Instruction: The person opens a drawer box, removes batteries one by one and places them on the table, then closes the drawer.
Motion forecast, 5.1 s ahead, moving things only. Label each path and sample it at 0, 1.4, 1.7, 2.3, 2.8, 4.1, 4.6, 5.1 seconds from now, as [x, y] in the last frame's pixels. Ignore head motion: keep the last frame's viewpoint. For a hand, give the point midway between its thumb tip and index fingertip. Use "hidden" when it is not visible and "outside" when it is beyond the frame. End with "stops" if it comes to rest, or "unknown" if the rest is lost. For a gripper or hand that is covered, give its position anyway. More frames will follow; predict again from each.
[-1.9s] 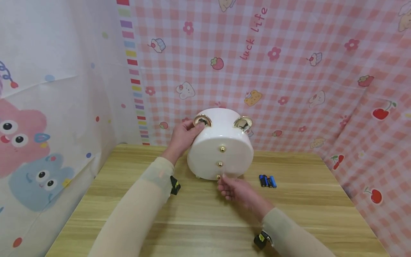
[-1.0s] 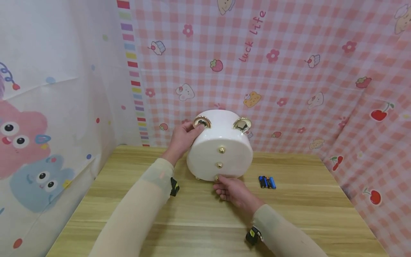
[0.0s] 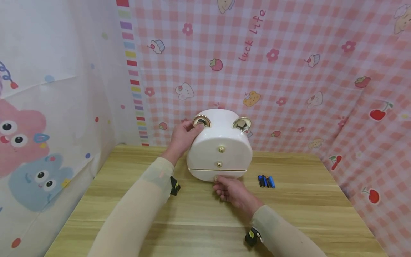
white drawer with gold knob: [218, 174] [218, 181] [218, 182] [218, 184] [219, 187] [219, 191] stops
right hand: [213, 178] [214, 189] [213, 192] [214, 195] [214, 198] [215, 206] stops

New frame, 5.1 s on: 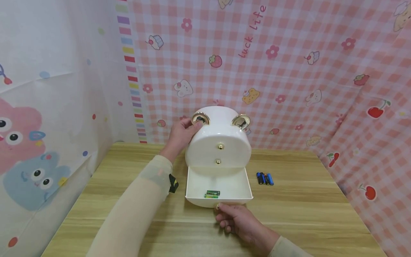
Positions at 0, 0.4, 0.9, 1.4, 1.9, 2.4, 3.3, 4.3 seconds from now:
right hand: [214, 204] [214, 207] [216, 190] [210, 190] [210, 196] [208, 193] [214, 192] [215, 191]

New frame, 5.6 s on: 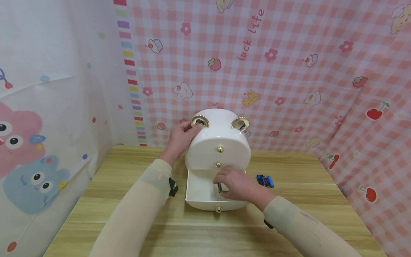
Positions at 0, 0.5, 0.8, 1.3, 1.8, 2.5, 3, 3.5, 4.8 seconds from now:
dark green battery: [220, 187] [224, 185] [229, 184] [240, 180] [254, 174] [276, 172] [280, 177] [277, 180] [274, 181]
right hand: [217, 186] [221, 183] [225, 182] [236, 178] [249, 171] [269, 170] [273, 175] [269, 177] [268, 177]

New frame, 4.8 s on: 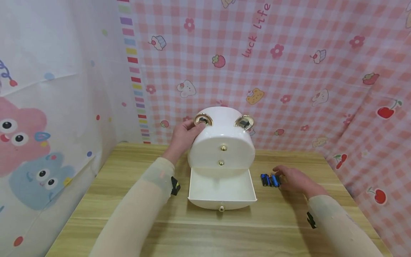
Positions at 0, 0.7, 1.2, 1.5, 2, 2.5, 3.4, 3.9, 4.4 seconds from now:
right hand: [272, 177] [273, 178] [273, 178] [273, 177] [275, 172] [272, 170] [258, 170] [245, 178] [233, 184]

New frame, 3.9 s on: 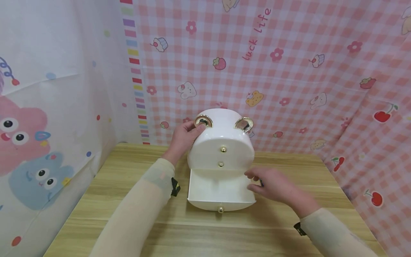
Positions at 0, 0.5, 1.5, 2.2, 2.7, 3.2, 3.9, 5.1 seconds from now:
right hand: [245, 179] [232, 185] [219, 193] [218, 192] [214, 193] [206, 196] [205, 196] [222, 196]

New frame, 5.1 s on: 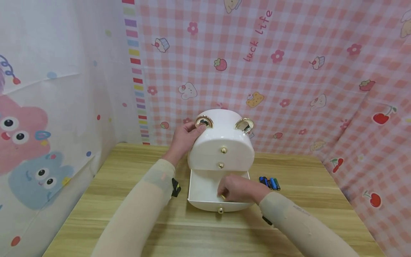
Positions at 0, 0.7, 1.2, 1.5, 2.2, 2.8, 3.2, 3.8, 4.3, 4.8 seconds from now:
green and yellow battery: [223, 197] [225, 196] [225, 196] [224, 193] [227, 189] [234, 186] [241, 183] [251, 180] [266, 177] [282, 175]
right hand: [222, 197] [223, 195] [222, 196] [221, 193] [224, 188] [231, 186] [237, 182] [247, 179] [260, 175] [273, 170]

